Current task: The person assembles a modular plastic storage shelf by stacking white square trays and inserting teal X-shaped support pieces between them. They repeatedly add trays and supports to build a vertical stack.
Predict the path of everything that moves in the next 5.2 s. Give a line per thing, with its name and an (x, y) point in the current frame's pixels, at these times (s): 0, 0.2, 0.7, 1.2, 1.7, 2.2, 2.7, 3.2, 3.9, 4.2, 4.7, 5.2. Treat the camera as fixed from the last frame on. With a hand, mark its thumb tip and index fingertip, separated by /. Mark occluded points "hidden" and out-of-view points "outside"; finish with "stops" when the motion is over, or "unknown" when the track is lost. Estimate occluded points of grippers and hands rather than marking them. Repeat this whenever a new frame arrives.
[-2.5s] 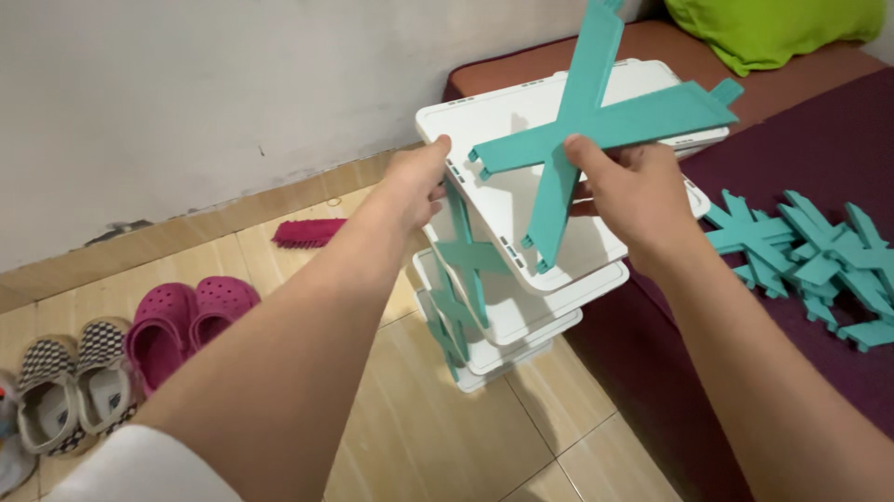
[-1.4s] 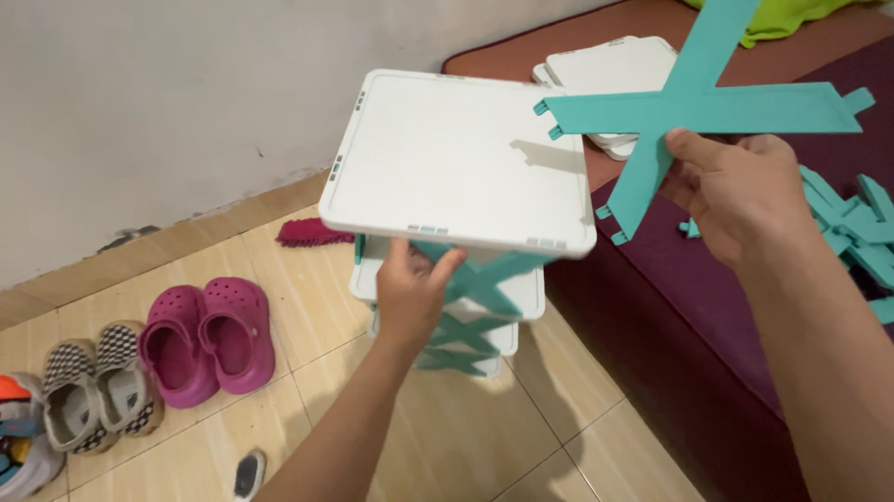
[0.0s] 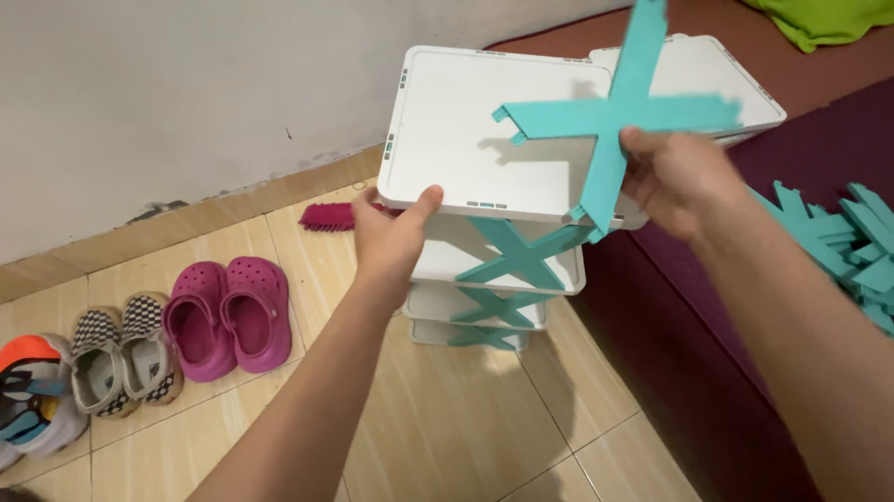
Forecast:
teal X-shaped support: (623, 116) (588, 90) (568, 112) (577, 122) (579, 142) (594, 137) (584, 134) (577, 146) (572, 136) (568, 147) (568, 138) (579, 140)
white and teal stacked shelf: (496, 209) (507, 216) (507, 216) (507, 216) (507, 216) (507, 216) (534, 210) (536, 215) (504, 211) (501, 216) (511, 220) (511, 220)
left hand: (432, 186)/(374, 185) (412, 160)/(393, 142) (475, 181)/(479, 168) (484, 187)/(489, 176) (518, 184)/(519, 169) (526, 182)/(526, 165) (573, 160)/(564, 138) (565, 171)/(552, 158) (479, 193)/(478, 176) (479, 201)/(480, 185) (535, 170)/(535, 150) (543, 170)/(544, 146)
right hand: (625, 126)/(618, 121) (602, 104)/(600, 80) (583, 131)/(587, 88) (592, 151)/(595, 119) (597, 181)/(600, 169) (601, 173)/(604, 160) (610, 195)/(608, 170) (604, 203)/(603, 186) (606, 199)/(604, 185) (594, 205)/(597, 196) (567, 172)/(563, 166) (574, 173)/(571, 161)

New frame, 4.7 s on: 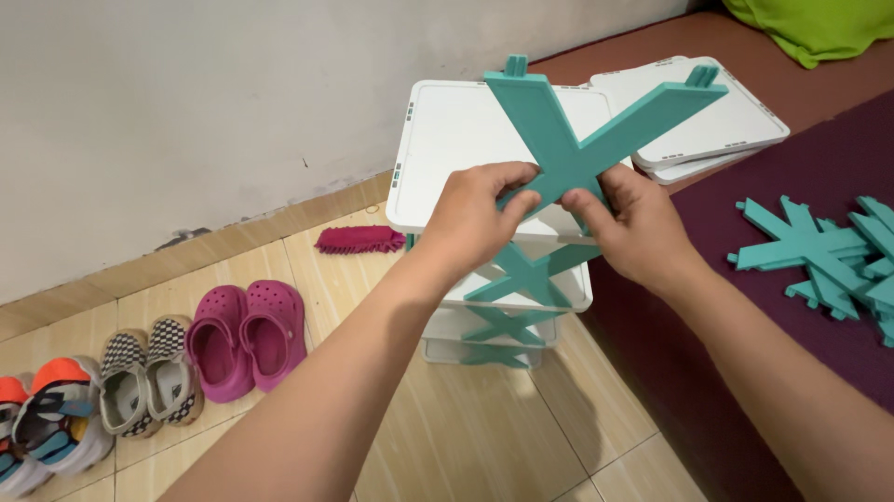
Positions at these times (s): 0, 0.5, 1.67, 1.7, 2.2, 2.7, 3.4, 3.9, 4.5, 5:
teal X-shaped support: (570, 165) (579, 163) (602, 128) (601, 129) (608, 115) (612, 121) (378, 158) (391, 155) (376, 51) (411, 80)
white and teal stacked shelf: (510, 245) (510, 245) (494, 230) (499, 230) (461, 214) (520, 223) (488, 203) (488, 250) (472, 232) (476, 235)
left hand: (538, 197)/(538, 177) (546, 197)/(546, 173) (487, 198)/(454, 172) (504, 193)/(476, 166) (558, 184)/(561, 172) (523, 216)/(525, 199) (367, 186)/(378, 193) (413, 223)/(398, 203) (368, 128)/(328, 94) (412, 225)/(414, 202)
right hand: (570, 197)/(567, 191) (577, 198)/(574, 187) (567, 149)/(599, 114) (560, 141)/(596, 115) (566, 141)/(613, 126) (637, 166)/(632, 148) (419, 254)/(416, 234) (602, 168)/(604, 169) (509, 236)/(511, 246) (527, 224)/(513, 236)

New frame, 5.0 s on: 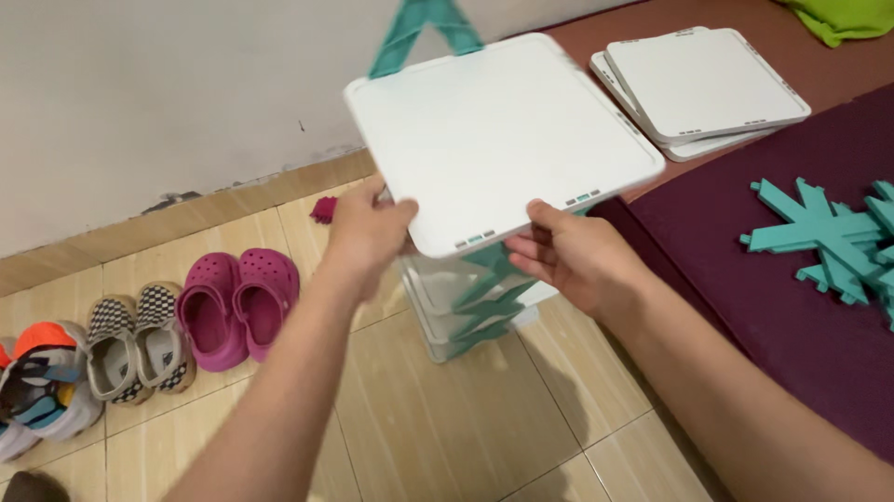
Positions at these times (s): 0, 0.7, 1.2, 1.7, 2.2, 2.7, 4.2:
white and teal stacked shelf: (482, 216) (430, 208) (431, 188) (490, 132) (547, 114) (545, 209) (545, 209)
white square tray: (705, 82) (705, 82) (683, 89) (689, 80) (696, 69) (690, 43) (591, 35)
left hand: (415, 202)/(417, 178) (441, 175)/(430, 169) (553, 176)/(527, 139) (558, 177)/(536, 151) (565, 184)/(550, 155) (524, 107)/(539, 121) (456, 57)/(450, 41)
right hand: (537, 206)/(521, 218) (668, 305)/(672, 311) (723, 145)/(699, 154) (700, 140)/(689, 148) (730, 121)/(722, 127) (686, 127)/(676, 127) (756, 100)/(729, 93)

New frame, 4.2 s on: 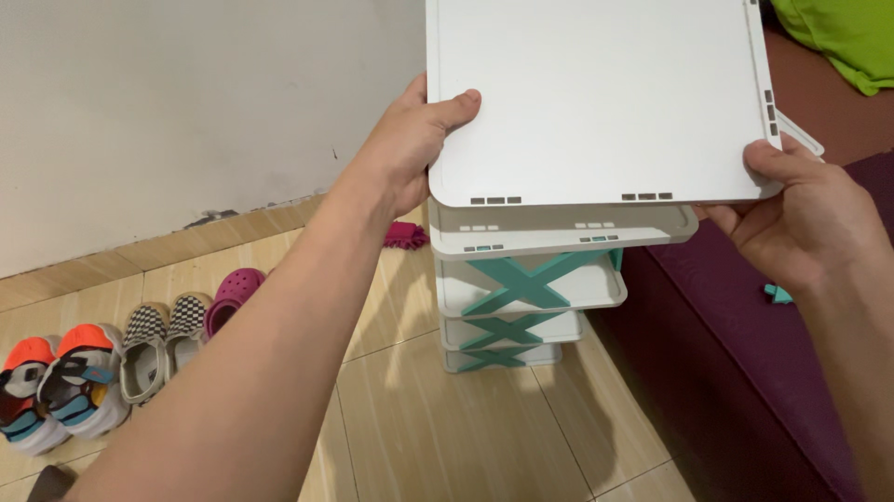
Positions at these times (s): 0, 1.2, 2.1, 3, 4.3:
teal X-shaped support: (496, 28) (496, 28) (496, 28) (496, 28) (442, 62)
white and teal stacked shelf: (531, 272) (531, 272) (531, 272) (519, 251) (512, 266)
white square tray: (601, 77) (627, 13) (633, 29) (648, 57) (594, 122)
left hand: (475, 91)/(470, 75) outside (476, 11)/(509, 25) (437, 177)/(452, 190) (457, 118)/(440, 111)
right hand: (765, 142)/(740, 134) (831, 14)/(800, 30) (764, 27)/outside (744, 113)/(728, 119) (744, 106)/(721, 116)

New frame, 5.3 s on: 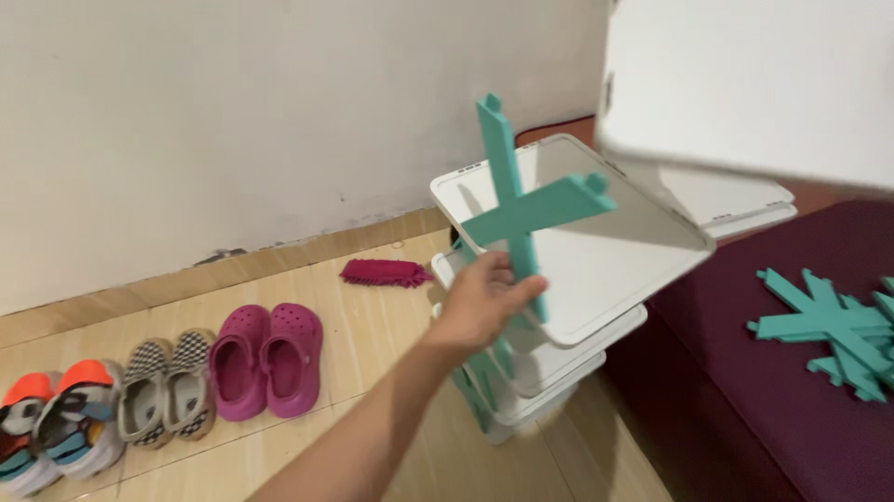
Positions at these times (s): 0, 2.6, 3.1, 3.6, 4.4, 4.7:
teal X-shaped support: (514, 216) hidden hidden hidden (541, 210) (541, 229)
white square tray: (768, 77) hidden hidden (626, 104) (670, 54) (658, 87)

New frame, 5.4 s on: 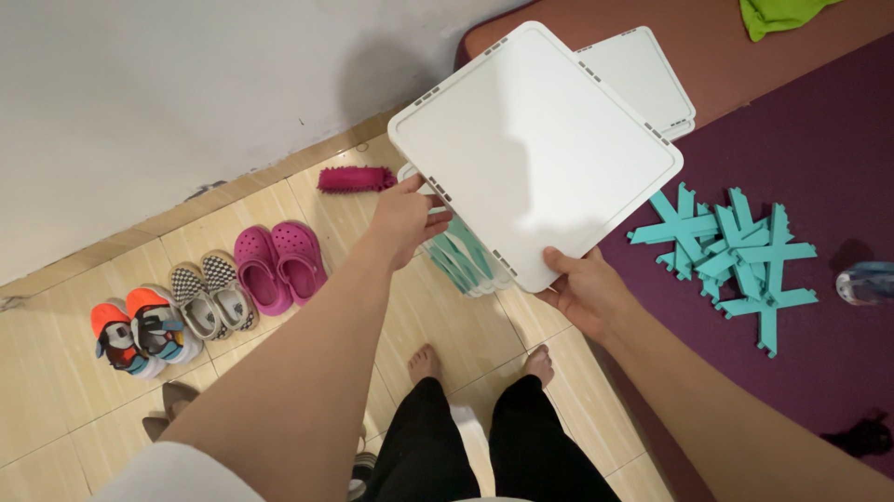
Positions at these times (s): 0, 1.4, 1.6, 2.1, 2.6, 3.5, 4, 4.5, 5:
teal X-shaped support: (464, 234) (463, 234) (463, 236) (459, 230) (454, 233) (459, 221) (462, 215) (472, 224) hidden
white square tray: (535, 153) (535, 156) (537, 152) (540, 141) (536, 148) (531, 148) (542, 130) (530, 126) (530, 130)
left hand: (431, 208)/(443, 172) (437, 177)/(446, 180) (435, 172)/(444, 179) (435, 172)/(440, 176) (431, 179)/(438, 187) (492, 247)/(461, 208) (500, 239)/(484, 213) (498, 232)/(485, 219) (493, 239)/(479, 221)
right hand: (547, 247)/(554, 229) (548, 246)/(548, 232) (547, 246)/(549, 231) (545, 242)/(551, 228) (542, 247)/(548, 232) (527, 261)/(546, 236) (530, 245)/(552, 225) (530, 235)/(559, 218) (521, 243)/(546, 223)

